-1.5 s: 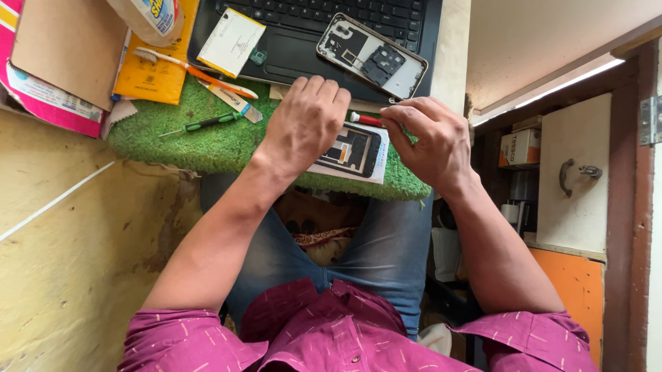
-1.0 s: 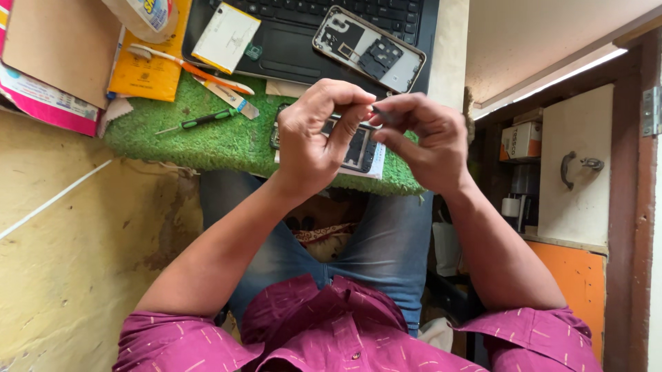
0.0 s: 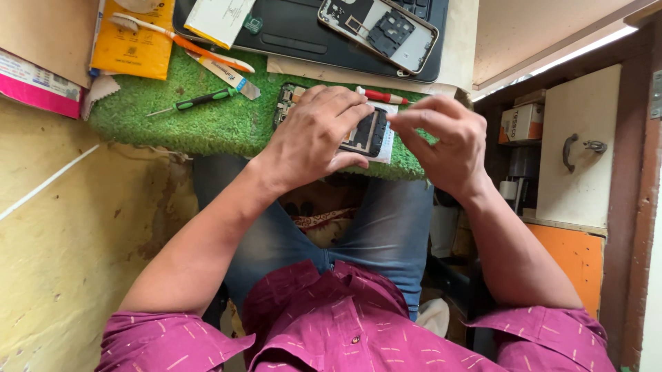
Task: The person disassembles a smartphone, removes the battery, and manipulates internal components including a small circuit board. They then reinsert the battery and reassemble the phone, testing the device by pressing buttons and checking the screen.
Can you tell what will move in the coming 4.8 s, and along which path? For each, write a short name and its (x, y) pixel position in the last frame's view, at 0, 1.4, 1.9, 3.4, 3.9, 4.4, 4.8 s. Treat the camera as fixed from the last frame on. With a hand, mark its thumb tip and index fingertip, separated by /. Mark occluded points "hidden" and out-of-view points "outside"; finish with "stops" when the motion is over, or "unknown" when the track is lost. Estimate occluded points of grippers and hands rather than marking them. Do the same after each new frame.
left hand: (364, 168)/(369, 107) (356, 171)/(370, 117) (351, 171)/(371, 125) (352, 172)/(373, 125) (360, 170)/(370, 120) (364, 171)/(373, 121) (366, 174)/(373, 121)
right hand: (398, 124)/(395, 117) (406, 125)/(400, 120) (411, 136)/(403, 132) (402, 141)/(392, 135) (401, 125)/(401, 125) (396, 129)/(401, 124) (400, 124)/(400, 125)

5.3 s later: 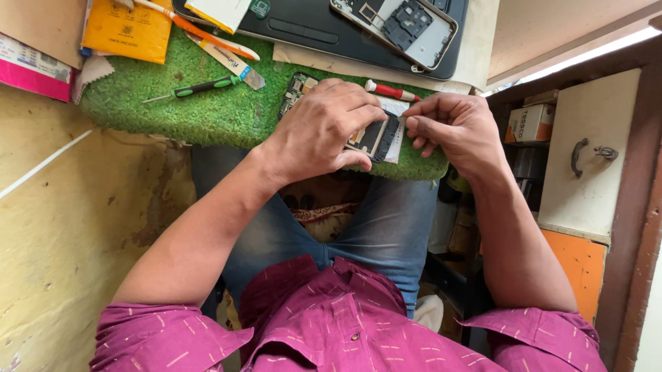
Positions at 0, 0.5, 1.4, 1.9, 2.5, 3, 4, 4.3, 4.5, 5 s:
black plastic speaker cover strip: (388, 137) (388, 137) (389, 138) (404, 138) (390, 101) stops
left hand: (367, 169)/(380, 115) (365, 170)/(388, 122) (368, 168)/(389, 122) (364, 167)/(382, 115) (344, 163)/(366, 102) (340, 160)/(361, 99) (302, 133)/(323, 81) (305, 132)/(326, 81) stops
right hand: (413, 120)/(406, 114) (412, 118)/(406, 112) (406, 119)/(397, 108) (423, 129)/(426, 123) (412, 108)/(409, 109) (416, 110)/(410, 105) (396, 127)/(395, 123) (404, 150)/(383, 137) (395, 154)/(384, 137) (391, 151)/(379, 138)

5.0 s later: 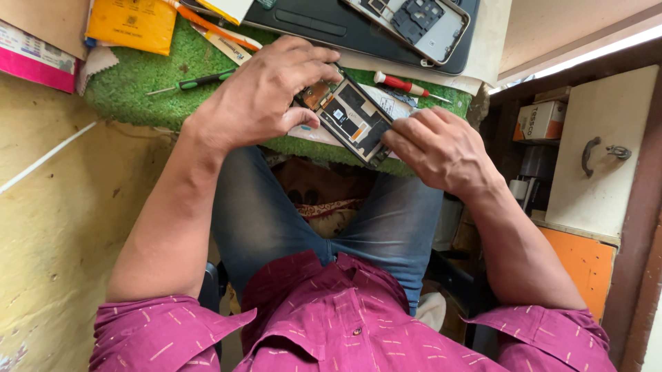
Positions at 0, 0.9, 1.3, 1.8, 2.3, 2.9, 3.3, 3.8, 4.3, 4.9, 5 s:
small thin metal pry blade: hidden hidden (413, 107) (417, 114) (397, 127) (394, 137) (392, 139) (393, 139) (400, 124) stops
left hand: (312, 125)/(335, 75) (352, 166)/(370, 129) (368, 180)/(384, 152) (366, 163)/(382, 131) (371, 156)/(383, 124) (370, 160)/(380, 129) (370, 161)/(380, 128) (371, 161)/(381, 128) (371, 163)/(382, 131) (370, 169)/(380, 138) (371, 170)/(382, 138)
right hand: (397, 147)/(385, 134) (389, 143)/(393, 133) (418, 105)/(426, 95) (428, 120)/(429, 110) (408, 135)/(408, 130) (398, 144)/(404, 144) (394, 145)/(404, 145) (396, 142)/(407, 147) (407, 133)/(411, 124) (410, 131)/(410, 122) (411, 129)/(411, 120)

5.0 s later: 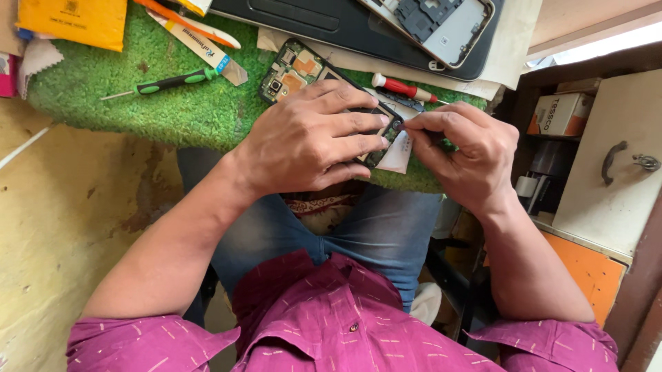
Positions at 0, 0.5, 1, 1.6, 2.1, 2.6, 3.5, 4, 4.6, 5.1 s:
left hand: (366, 176)/(380, 142) (368, 175)/(382, 144) (365, 180)/(382, 146) (366, 179)/(372, 140) (372, 155)/(381, 140) (368, 150)/(376, 135) (372, 150)/(388, 135) (380, 150)/(387, 134) (383, 148)/(383, 130) (380, 152)/(385, 136)
right hand: (414, 129)/(414, 120) (413, 132)/(411, 122) (413, 130)/(409, 129) (399, 140)/(402, 130) (398, 137)/(397, 128) (405, 147)/(399, 136) (407, 136)/(405, 135) (408, 133)/(405, 132) (407, 133)/(403, 133) (405, 141)/(404, 140)

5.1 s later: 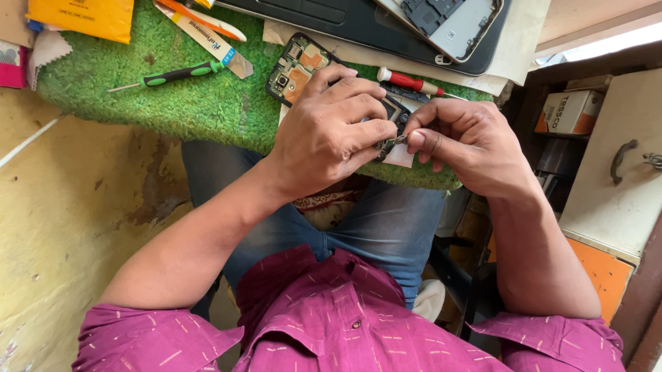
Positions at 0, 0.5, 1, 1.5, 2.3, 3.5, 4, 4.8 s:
small green circuit board: (393, 143) (394, 148) (427, 104) (410, 147) (410, 172) (408, 197) (403, 205) (405, 210)
left hand: (384, 148)/(390, 131) (386, 145)/(388, 132) (380, 128)/(379, 120) (395, 161)/(395, 130) (397, 180)/(395, 164) (379, 206)/(395, 196) (378, 217)/(394, 199) (381, 229)/(397, 206)
right hand: (410, 137)/(408, 136) (412, 143)/(410, 144) (447, 105)/(447, 100) (423, 141)/(437, 137) (422, 170)/(427, 160) (433, 144)/(438, 134) (412, 209)/(413, 205) (416, 211)/(422, 205)

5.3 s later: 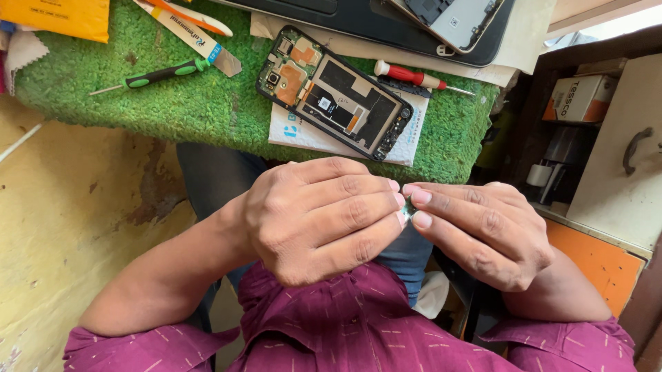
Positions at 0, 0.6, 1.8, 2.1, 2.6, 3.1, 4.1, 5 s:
right hand: (421, 218)/(420, 210) (417, 214)/(423, 208) (422, 219)/(426, 212) (421, 216)/(426, 210) (421, 214)/(424, 210) (424, 208)/(426, 206) (420, 210)/(419, 207) (466, 210)/(472, 202)

